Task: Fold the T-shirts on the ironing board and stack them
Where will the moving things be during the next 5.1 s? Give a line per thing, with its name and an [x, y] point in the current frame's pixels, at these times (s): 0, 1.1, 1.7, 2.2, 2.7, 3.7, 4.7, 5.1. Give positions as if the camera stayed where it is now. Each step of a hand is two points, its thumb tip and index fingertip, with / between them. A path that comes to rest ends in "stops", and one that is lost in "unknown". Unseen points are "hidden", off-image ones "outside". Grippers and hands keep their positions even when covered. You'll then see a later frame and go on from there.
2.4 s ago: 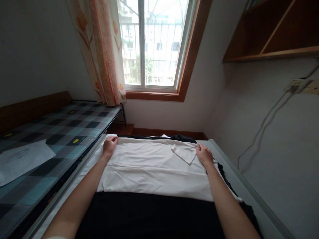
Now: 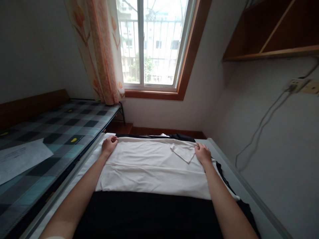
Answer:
right hand: [196, 146]/[196, 143] [212, 173]/[209, 172] [215, 170]/[211, 167] [206, 167]/[209, 169] [207, 165]/[208, 163] [212, 171]/[211, 169] [211, 173]/[207, 171] [211, 173]/[209, 173]

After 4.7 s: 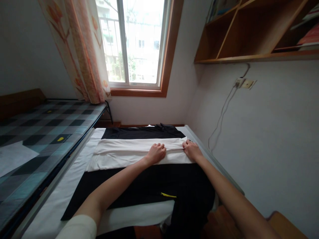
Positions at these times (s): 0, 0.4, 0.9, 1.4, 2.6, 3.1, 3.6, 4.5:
white T-shirt: [142, 153] [141, 153] [147, 152] [148, 153] [144, 152] [146, 152] [146, 152] [158, 153]
left hand: [165, 153]/[164, 152] [169, 152]/[168, 153] [145, 148]/[144, 141] [124, 151]/[122, 143] unknown
right hand: [185, 148]/[183, 147] [186, 148]/[185, 149] [162, 146]/[163, 140] [178, 143]/[181, 138] [166, 143]/[167, 139] stops

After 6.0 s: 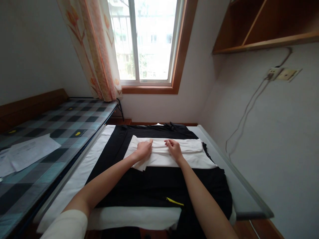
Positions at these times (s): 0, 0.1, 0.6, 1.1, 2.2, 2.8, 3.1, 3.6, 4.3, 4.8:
white T-shirt: [167, 153] [167, 153] [167, 153] [167, 152] [167, 152] [165, 153] [164, 151] [158, 150] stops
left hand: [149, 147]/[151, 143] [149, 146]/[150, 143] [151, 143]/[151, 142] [135, 139]/[134, 140] [136, 138]/[134, 135] [139, 143]/[137, 145] [136, 139]/[135, 137] [140, 142]/[139, 137] [143, 145]/[144, 139] [143, 145]/[144, 140]
right hand: [166, 140]/[164, 142] [168, 140]/[165, 142] [166, 143]/[164, 145] [143, 160]/[150, 161] [151, 153]/[150, 154] [173, 143]/[176, 139] [175, 139]/[178, 135] [174, 143]/[177, 140] stops

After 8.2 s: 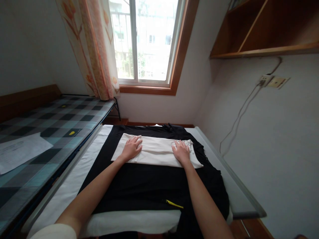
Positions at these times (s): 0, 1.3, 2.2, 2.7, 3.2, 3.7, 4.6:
white T-shirt: [157, 151] hidden [157, 151] [157, 151] [158, 151] [156, 150] [148, 149]

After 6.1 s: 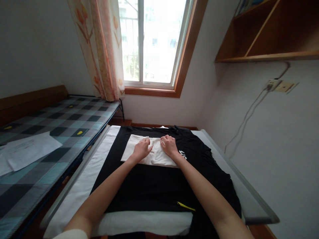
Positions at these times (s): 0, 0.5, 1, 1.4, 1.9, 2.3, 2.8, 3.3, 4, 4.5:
left hand: [152, 147]/[150, 145] [149, 147]/[149, 147] [150, 147]/[149, 148] [151, 147]/[152, 143] [148, 145]/[149, 139] [152, 146]/[154, 140] [152, 155]/[151, 147] [153, 152]/[152, 149] [153, 142]/[151, 144] [153, 143]/[151, 146]

